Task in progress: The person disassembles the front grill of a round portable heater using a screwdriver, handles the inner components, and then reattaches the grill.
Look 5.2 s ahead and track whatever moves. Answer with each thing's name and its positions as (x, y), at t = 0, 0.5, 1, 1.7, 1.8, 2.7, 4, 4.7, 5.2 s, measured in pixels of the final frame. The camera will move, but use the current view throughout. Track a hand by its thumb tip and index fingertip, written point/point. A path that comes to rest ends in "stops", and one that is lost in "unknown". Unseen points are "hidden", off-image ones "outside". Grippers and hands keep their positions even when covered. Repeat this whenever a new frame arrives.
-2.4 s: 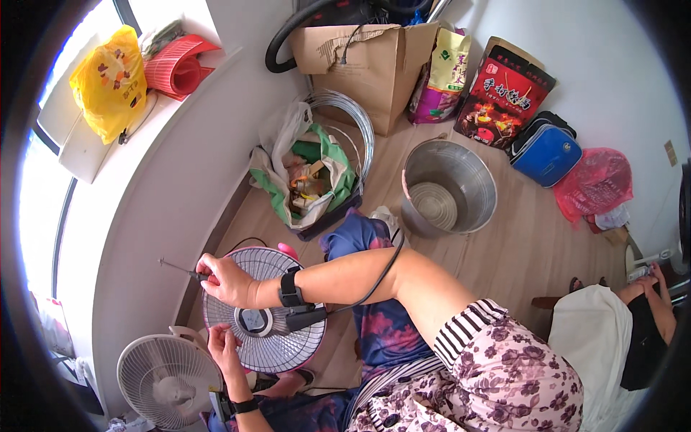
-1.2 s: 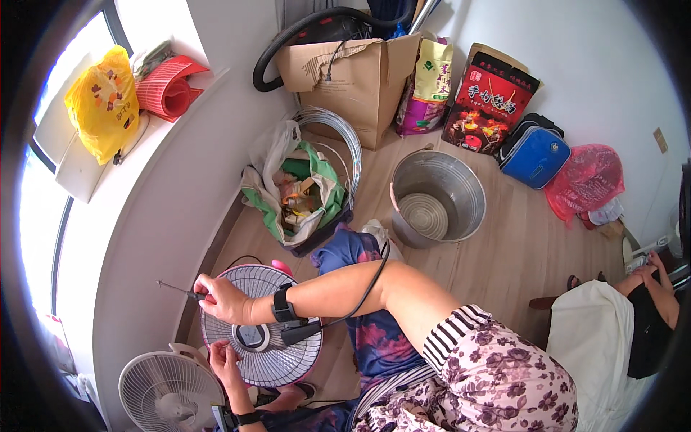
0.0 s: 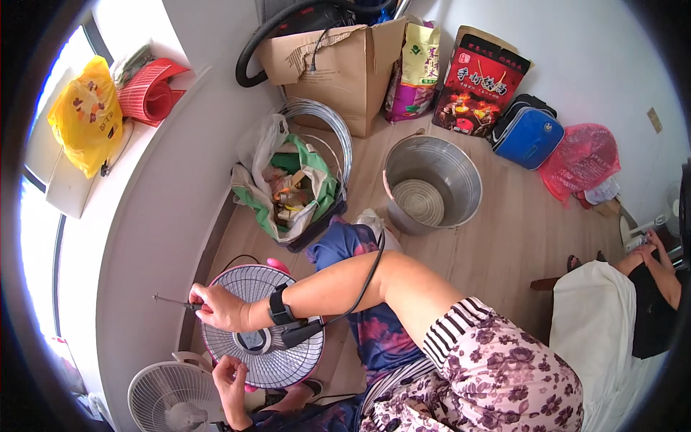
screwdriver with red and black handle: (187, 305) (190, 304) (186, 308) (190, 298) (194, 300) (194, 307) (200, 271) (226, 285) (222, 297)
left hand: (244, 364)/(240, 369) (249, 365)/(244, 369) (247, 366)/(245, 370) (261, 360)/(257, 363) (264, 362)/(260, 364) (263, 364)/(259, 366) (257, 347)/(257, 354) (193, 320)/(194, 322) (199, 311)/(206, 318)
right hand: (201, 309)/(196, 297) (201, 308)/(196, 295) (196, 311)/(193, 299) (199, 302)/(196, 291) (201, 305)/(198, 293) (201, 310)/(198, 297) (209, 277)/(206, 267) (234, 289)/(229, 280) (229, 299)/(224, 291)

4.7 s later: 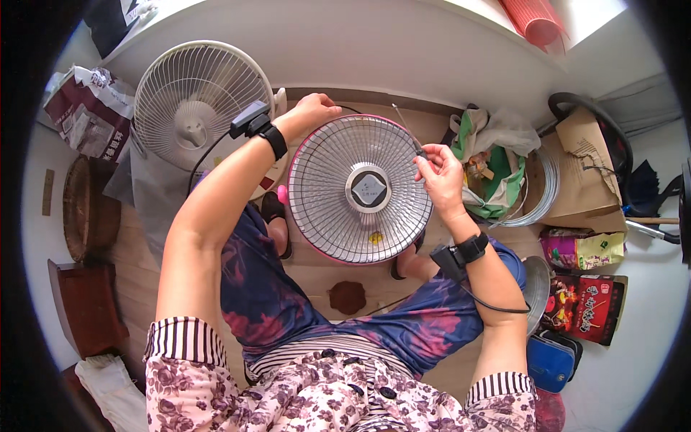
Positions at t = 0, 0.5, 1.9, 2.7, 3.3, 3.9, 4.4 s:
screwdriver with red and black handle: (417, 147) (400, 143) (390, 148) (386, 146) (382, 147) stops
left hand: (340, 107)/(331, 106) (351, 111)/(337, 119) stops
right hand: (418, 157)/(422, 148) (403, 153)/(406, 144) (392, 152)/(395, 148) (389, 151)/(390, 151) (385, 150)/(386, 150) stops

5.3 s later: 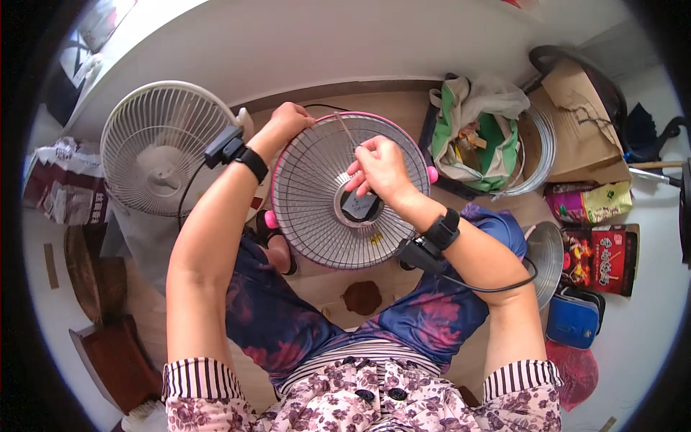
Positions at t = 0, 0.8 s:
left hand: (311, 117)/(306, 119) (319, 118)/(321, 119)

